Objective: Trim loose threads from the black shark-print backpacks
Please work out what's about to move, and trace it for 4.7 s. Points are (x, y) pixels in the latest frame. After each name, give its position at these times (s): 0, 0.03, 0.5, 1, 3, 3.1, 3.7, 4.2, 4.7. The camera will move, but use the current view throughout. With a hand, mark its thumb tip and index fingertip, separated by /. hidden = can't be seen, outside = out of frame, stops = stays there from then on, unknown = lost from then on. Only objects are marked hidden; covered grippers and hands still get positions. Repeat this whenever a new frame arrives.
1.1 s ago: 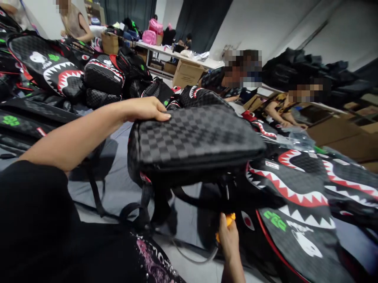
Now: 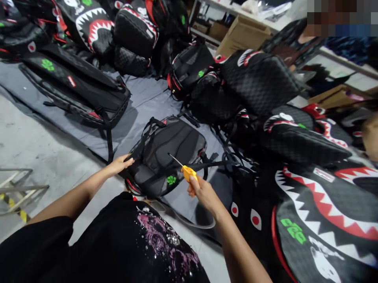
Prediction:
black shark-print backpack with red lining: (167, 156) (166, 157) (161, 153) hidden (168, 156) (169, 156) (171, 154) (173, 153) (174, 151)
orange air blow gun with hose: (190, 175) (189, 173) (182, 143) (164, 148) (204, 222) (195, 226) (166, 203) (176, 207) (175, 204)
left hand: (136, 158)/(137, 157) (135, 157)/(136, 158) (132, 144)/(142, 154) unknown
right hand: (189, 174)/(186, 180) (188, 170)/(186, 176) (177, 149)/(181, 154) (166, 147)/(170, 152) (204, 223)/(208, 229) (193, 229)/(196, 235) (165, 205)/(165, 208) (173, 210)/(173, 213) (172, 206)/(173, 210)

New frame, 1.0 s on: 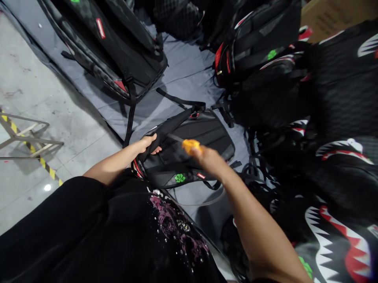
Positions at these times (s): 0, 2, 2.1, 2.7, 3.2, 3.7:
black shark-print backpack with red lining: hidden (194, 157) (194, 157) (196, 154) (199, 154) (203, 153)
orange air blow gun with hose: (192, 147) (213, 235) (202, 234) (175, 201) (184, 206) (183, 204)
right hand: (196, 148)/(197, 153) (215, 238)/(215, 242) (201, 237)/(200, 241) (175, 203)/(172, 203) (181, 209)/(179, 210) (181, 206)/(180, 207)

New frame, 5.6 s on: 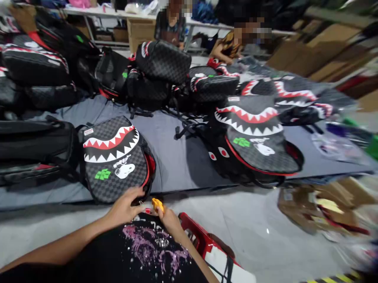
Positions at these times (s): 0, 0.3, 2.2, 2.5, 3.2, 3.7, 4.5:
black shark-print backpack with red lining: (115, 160) (111, 160) (146, 165) (145, 165) (146, 157) (151, 155) (158, 157)
orange air blow gun with hose: (158, 206) (171, 216) hidden (174, 164) (173, 188) (160, 182) (163, 179)
left hand: (140, 205)/(142, 190) (121, 186)/(125, 172) (157, 162)/(154, 166) (139, 149)/(141, 155) (148, 144)/(143, 149) (151, 142)/(145, 147) (155, 142)/(148, 145)
right hand: (159, 208)/(160, 210) (170, 213)/(164, 215) unknown

